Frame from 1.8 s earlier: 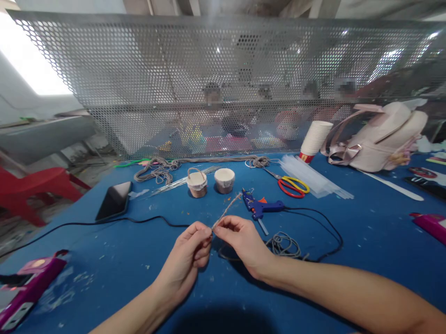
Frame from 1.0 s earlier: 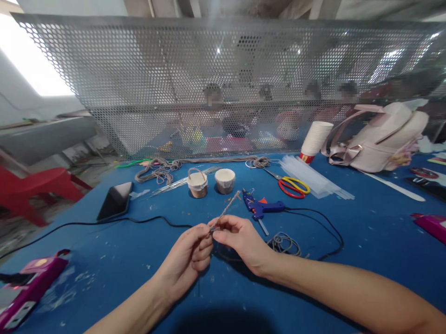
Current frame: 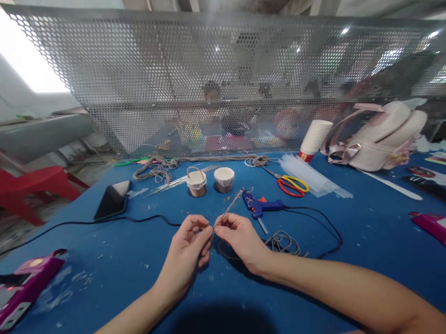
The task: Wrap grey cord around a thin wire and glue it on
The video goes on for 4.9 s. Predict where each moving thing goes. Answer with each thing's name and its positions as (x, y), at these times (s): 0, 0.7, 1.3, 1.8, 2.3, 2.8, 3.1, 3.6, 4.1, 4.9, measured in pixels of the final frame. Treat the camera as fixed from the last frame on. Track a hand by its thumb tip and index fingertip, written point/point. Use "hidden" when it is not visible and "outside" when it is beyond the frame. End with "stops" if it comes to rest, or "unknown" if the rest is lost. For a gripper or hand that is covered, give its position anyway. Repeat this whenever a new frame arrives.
blue hot glue gun: (259, 206) (259, 206) (259, 206) (259, 206) (259, 206) (259, 206) (256, 206) (257, 200) (256, 234) (251, 241)
thin cord-wrapped wire: (228, 209) (227, 211) (220, 208) (213, 206) (213, 205) (209, 204) (208, 202) (210, 206) (213, 204) (216, 204)
long grey cord: (282, 244) (282, 245) (281, 246) (281, 247) (281, 247) (280, 248) (281, 255) (281, 255) (281, 274) (229, 260)
right hand: (215, 230)/(216, 230) (213, 227)/(215, 229) (212, 229)/(211, 229) (212, 231)/(213, 233) (210, 242)/(209, 248) (226, 327)/(234, 302) (267, 213)/(257, 208) (268, 205)/(260, 197) (262, 249)/(253, 247) (256, 254)/(253, 253)

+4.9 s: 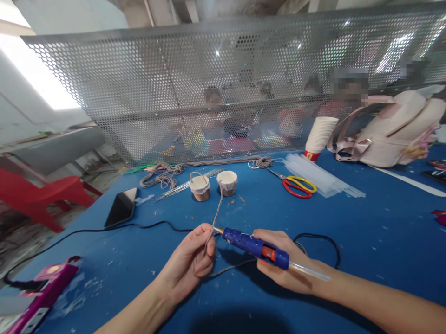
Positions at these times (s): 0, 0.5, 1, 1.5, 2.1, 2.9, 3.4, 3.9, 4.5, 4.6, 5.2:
blue hot glue gun: (254, 247) (254, 251) (253, 256) (254, 253) (254, 255) (256, 251) (255, 252) (253, 250) (271, 240) (286, 229) (266, 192)
thin cord-wrapped wire: (219, 209) (219, 209) (219, 209) (220, 210) (221, 210) (228, 211) (231, 214) (234, 216) (232, 221) (230, 217) (209, 205)
long grey cord: (233, 267) (233, 271) (233, 271) (233, 272) (234, 272) (233, 270) (234, 261) (235, 259) (287, 281) (288, 273) (288, 262)
left hand: (213, 230)/(206, 242) (213, 232)/(208, 240) (213, 231)/(209, 238) (213, 231)/(208, 238) (214, 232)/(207, 240) (214, 230)/(212, 236) (214, 232)/(214, 239) (212, 235)/(214, 240) (214, 235)/(216, 240) (214, 232)/(214, 238) (203, 221)/(200, 229)
right hand: (261, 261)/(258, 259) (257, 264)/(255, 262) (259, 265)/(254, 261) (258, 266)/(256, 263) (259, 266)/(259, 264) (260, 258)/(263, 260) (260, 262)/(257, 259) (261, 260)/(258, 259) (268, 247)/(269, 249) (274, 236)/(280, 243) (265, 201)/(262, 204)

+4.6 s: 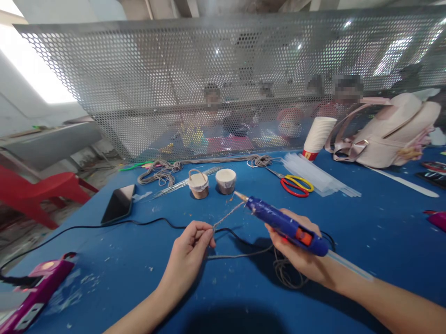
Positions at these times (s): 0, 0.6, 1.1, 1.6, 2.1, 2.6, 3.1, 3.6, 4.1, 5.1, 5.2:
blue hot glue gun: (284, 225) (264, 190) (262, 193) stops
thin cord-wrapped wire: (229, 214) (208, 202) (211, 203) (218, 208) (210, 206) (209, 205) (207, 202) (213, 205) (219, 207) stops
long grey cord: (284, 269) (285, 258) (284, 259) (286, 248) (281, 246) (282, 247) stops
left hand: (212, 229)/(213, 235) (201, 218)/(199, 226) (201, 221)/(200, 226) (206, 227)/(205, 232) (203, 224)/(201, 229) (203, 224)/(201, 232) (202, 224)/(203, 235) (203, 226)/(196, 233) (208, 225)/(207, 233) (213, 231)/(210, 235) (213, 234)/(211, 237)
right hand: (272, 233)/(277, 240) (263, 199)/(260, 202) (279, 208)/(284, 207) (200, 247)/(207, 240) (204, 231)/(210, 232) (206, 227)/(209, 232) (208, 227)/(209, 236) (208, 230)/(209, 237) (209, 231)/(208, 240) (214, 229)/(217, 236) (215, 229)/(216, 236)

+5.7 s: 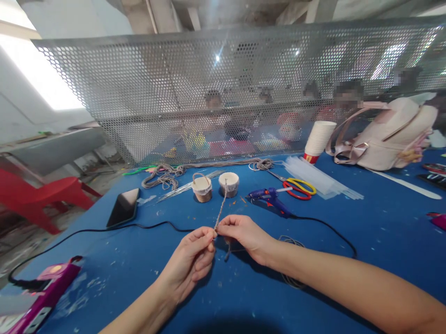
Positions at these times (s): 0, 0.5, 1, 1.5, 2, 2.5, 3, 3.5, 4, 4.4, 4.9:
thin cord-wrapped wire: (222, 209) (220, 208) (222, 208) (221, 208) (217, 206) (219, 206) (224, 203) (231, 211) (232, 211) (238, 213) (239, 214)
long grey cord: (291, 245) (289, 246) (290, 247) (290, 246) (291, 245) (290, 245) (292, 278) (296, 248) (293, 271) (295, 258) (295, 250)
left hand: (216, 234)/(212, 240) (215, 234)/(209, 244) (216, 238)/(216, 243) (216, 233)/(214, 241) (214, 232)/(212, 239) (215, 233)/(215, 239) (211, 233)/(208, 240) (217, 233)/(216, 242) (217, 232)/(214, 241) (222, 242)/(223, 250) (223, 242)/(224, 251)
right hand: (216, 232)/(220, 234) (212, 231)/(214, 231) (216, 228)/(219, 230) (214, 227)/(210, 232) (214, 228)/(210, 229) (214, 228)/(216, 230) (228, 221)/(225, 218) (236, 250)/(231, 250) (250, 218)/(249, 220) (230, 233)/(232, 237) (232, 233)/(229, 237)

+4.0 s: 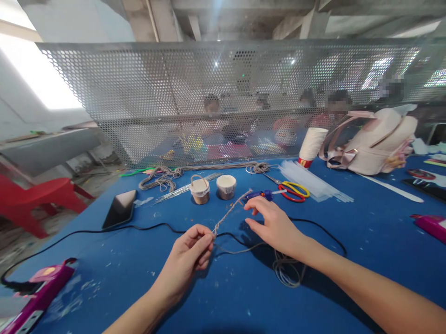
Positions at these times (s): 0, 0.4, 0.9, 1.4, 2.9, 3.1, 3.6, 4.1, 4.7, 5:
blue hot glue gun: (261, 195) (261, 195) (261, 195) (261, 195) (261, 195) (261, 195) (261, 195) (261, 195) (262, 199) (263, 215)
thin cord-wrapped wire: (229, 212) (235, 214) (236, 214) (235, 211) (220, 206) (221, 209) (226, 211) (221, 206) (223, 208) (220, 206)
long grey cord: (286, 268) (289, 257) (289, 249) (289, 248) (289, 250) (289, 248) (289, 253) (245, 243) (288, 257) (289, 264)
left hand: (215, 232)/(212, 241) (219, 242)/(220, 250) (221, 242)/(221, 251) (225, 243)/(224, 253) (219, 234)/(217, 235) (219, 232)/(217, 232) (216, 234)/(215, 241) (214, 231)/(209, 237) (216, 230)/(211, 240) (212, 229)/(207, 238)
right hand: (247, 219)/(246, 221) (227, 233)/(229, 237) (230, 233)/(226, 237) (226, 238)/(228, 242) (218, 253)/(216, 241) (224, 248)/(222, 246) (218, 259)/(213, 271) (250, 253)/(261, 251) (264, 207)/(261, 206) (260, 226)/(259, 223)

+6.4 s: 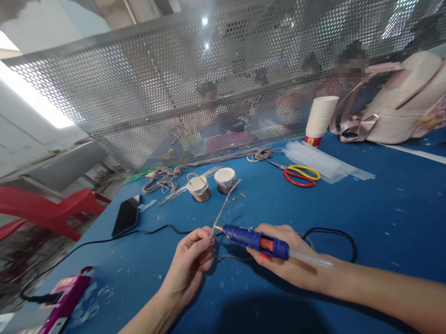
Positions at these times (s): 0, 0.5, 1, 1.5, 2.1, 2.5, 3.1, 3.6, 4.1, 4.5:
blue hot glue gun: (254, 240) (253, 245) (252, 250) (252, 251) (252, 248) (253, 241) (263, 199) (262, 190) (257, 193) (257, 193)
thin cord-wrapped wire: (224, 206) (224, 206) (224, 206) (223, 207) (223, 207) (223, 206) (212, 205) (217, 206) (223, 207) (224, 207)
long grey cord: (236, 258) (236, 258) (300, 241) (300, 241) (300, 241) (302, 241) (293, 259) (293, 258) (291, 268) (286, 250)
left hand: (212, 238)/(208, 247) (213, 238)/(208, 248) (212, 237)/(208, 247) (212, 236)/(207, 248) (212, 237)/(208, 248) (212, 237)/(209, 247) (206, 229)/(203, 238) (210, 232)/(207, 242) (218, 236)/(215, 246) (219, 246)/(221, 250)
right hand: (253, 256)/(256, 257) (254, 259)/(255, 257) (254, 262)/(253, 258) (253, 264)/(253, 260) (254, 260)/(254, 258) (254, 255)/(256, 255) (261, 211)/(263, 211) (263, 199)/(262, 196) (254, 232)/(255, 233) (213, 246)/(220, 246)

